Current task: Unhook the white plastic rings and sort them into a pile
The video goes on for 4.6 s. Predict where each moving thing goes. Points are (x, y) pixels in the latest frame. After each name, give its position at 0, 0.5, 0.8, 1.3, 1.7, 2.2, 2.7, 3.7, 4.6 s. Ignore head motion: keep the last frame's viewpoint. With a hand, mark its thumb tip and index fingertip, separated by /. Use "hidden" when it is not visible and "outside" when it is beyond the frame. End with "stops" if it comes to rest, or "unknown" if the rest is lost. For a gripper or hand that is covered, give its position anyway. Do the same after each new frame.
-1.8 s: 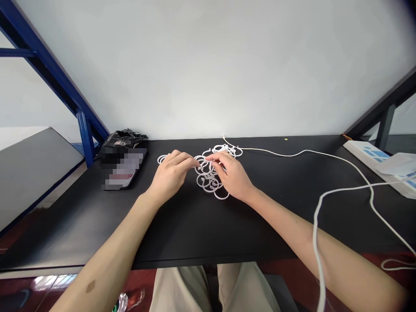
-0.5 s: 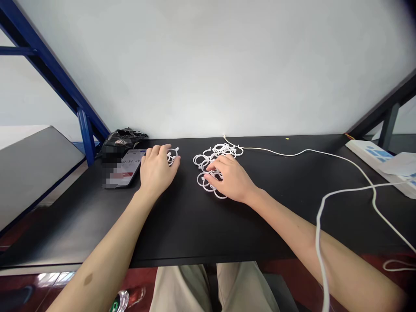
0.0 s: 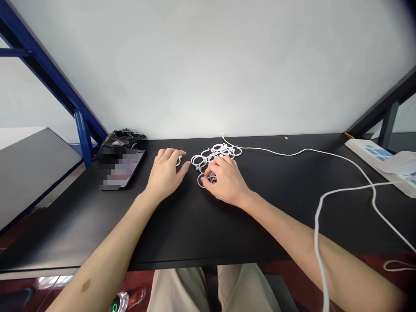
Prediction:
white plastic ring: (211, 177) (203, 171) (203, 170) (198, 170) (197, 170) (191, 165) (174, 160) hidden hidden
white plastic ring: hidden hidden hidden hidden (203, 182) (203, 182) (203, 181) (193, 173) (195, 173)
left hand: (187, 161)/(186, 155) (206, 179)/(204, 163) (207, 181)/(206, 166) (202, 177)/(202, 162) (203, 177)/(202, 162) (196, 170)/(194, 158) (176, 162)/(174, 152) (193, 167)/(192, 170) (203, 178)/(204, 165)
right hand: (202, 178)/(206, 179) (204, 165)/(203, 168) (205, 162)/(204, 165) (207, 166)/(198, 161) (209, 164)/(201, 166) (209, 165)/(202, 158) (202, 185)/(205, 188) (202, 175)/(195, 169) (205, 169)/(201, 172)

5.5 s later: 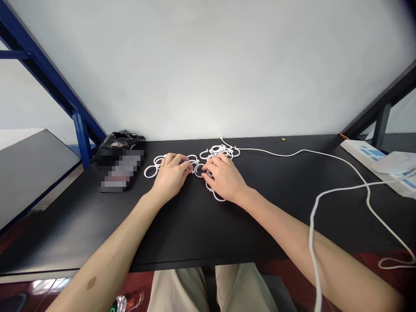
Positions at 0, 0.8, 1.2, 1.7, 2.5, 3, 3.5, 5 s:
left hand: (190, 168)/(193, 170) (193, 165)/(191, 168) (191, 164)/(189, 166) (200, 171)/(198, 170) (203, 177)/(202, 166) (204, 180)/(199, 166) (205, 180)/(198, 166) (195, 176)/(200, 165)

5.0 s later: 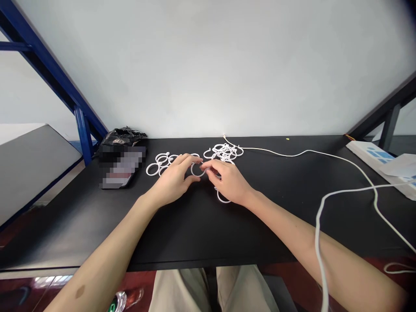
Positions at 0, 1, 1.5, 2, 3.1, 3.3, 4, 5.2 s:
white plastic ring: (198, 169) (178, 154) hidden hidden hidden hidden hidden hidden
white plastic ring: hidden (221, 185) (222, 182) (212, 172) (202, 176) (203, 177) (173, 160) hidden
white plastic ring: hidden hidden hidden hidden hidden hidden (220, 171) (205, 171)
left hand: (198, 175)/(203, 164) (180, 161)/(175, 148) (184, 161)/(184, 154) (201, 168)/(201, 163) (210, 186)/(210, 171) (210, 186)/(210, 171) (177, 163)/(170, 154) (207, 178)/(205, 180)
right hand: (209, 170)/(200, 170) (217, 162)/(213, 160) (224, 174)/(220, 176) (216, 165)/(215, 169) (204, 172)/(205, 175) (205, 171)/(207, 176) (218, 167)/(219, 170) (206, 169)/(205, 165)

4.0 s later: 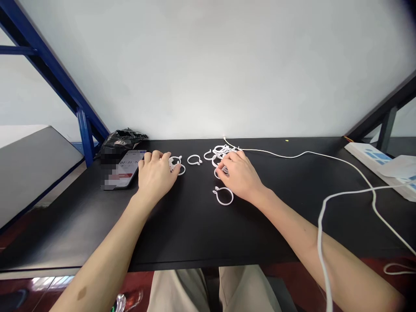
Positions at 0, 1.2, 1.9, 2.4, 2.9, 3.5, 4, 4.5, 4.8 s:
white plastic ring: (220, 172) (206, 172) (202, 173) (195, 170) hidden hidden hidden hidden hidden
white plastic ring: (194, 159) (194, 159) (194, 159) (194, 159) (194, 159) (202, 165) (201, 173) (197, 170) (171, 156)
left hand: (178, 164)/(171, 155) (208, 179)/(206, 181) (207, 177)/(203, 173) (202, 172)/(199, 163) (192, 167)/(193, 159) (205, 171)/(206, 168) (209, 181)/(209, 167) (203, 174)/(203, 161) (179, 160)/(172, 151)
right hand: (219, 168)/(220, 171) (207, 170)/(206, 167) (212, 168)/(203, 170) (209, 169)/(203, 164) (211, 171)/(210, 168) (210, 168)/(207, 163) (207, 171)/(207, 173) (207, 169)/(206, 168) (207, 184)/(214, 184)

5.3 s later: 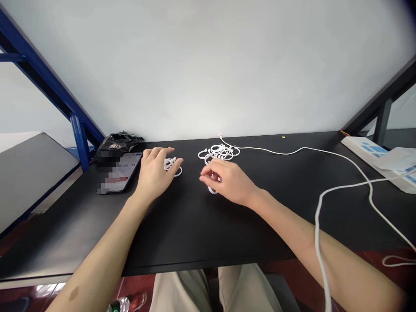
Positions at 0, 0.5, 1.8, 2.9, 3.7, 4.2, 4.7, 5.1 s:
white plastic ring: (213, 184) (202, 175) (169, 160) hidden hidden hidden hidden hidden
white plastic ring: hidden hidden hidden (203, 161) (210, 161) stops
left hand: (181, 161)/(175, 152) (206, 183)/(206, 170) (175, 162)/(168, 151) (202, 172)/(200, 159) (195, 171)/(197, 158) (193, 168)/(198, 168) (196, 173)/(198, 174) (199, 173)/(197, 173)
right hand: (204, 179)/(205, 180) (200, 174)/(201, 173) (216, 161)/(219, 162) (210, 163)/(205, 163) (214, 158)/(211, 161) (215, 160)/(212, 166) (220, 152)/(218, 156) (215, 159)/(213, 163)

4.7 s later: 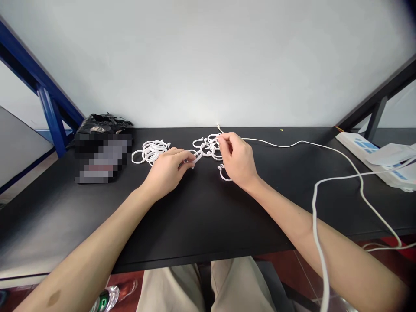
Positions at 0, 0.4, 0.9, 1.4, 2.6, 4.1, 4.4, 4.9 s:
white plastic ring: (209, 148) (207, 149) (206, 150) (199, 149) (170, 142) stops
white plastic ring: (194, 157) (192, 156) (188, 164) (188, 164) (195, 161) (181, 164) (182, 165) hidden
white plastic ring: (196, 159) (192, 164) (196, 165) (196, 165) (200, 162) (205, 164) (202, 166) (202, 169)
left hand: (192, 162)/(194, 163) (194, 162)/(193, 162) (197, 162)/(197, 151) (190, 152)/(189, 156) (190, 169)/(197, 152) (185, 164)/(187, 161) (187, 164)/(187, 164) (182, 158)/(186, 163)
right hand: (220, 140)/(216, 144) (213, 147)/(211, 152) (211, 147)/(208, 150) (210, 147)/(206, 153) (203, 165)/(201, 168) (213, 168)/(208, 162) (197, 171)/(193, 164) (195, 178)/(197, 170)

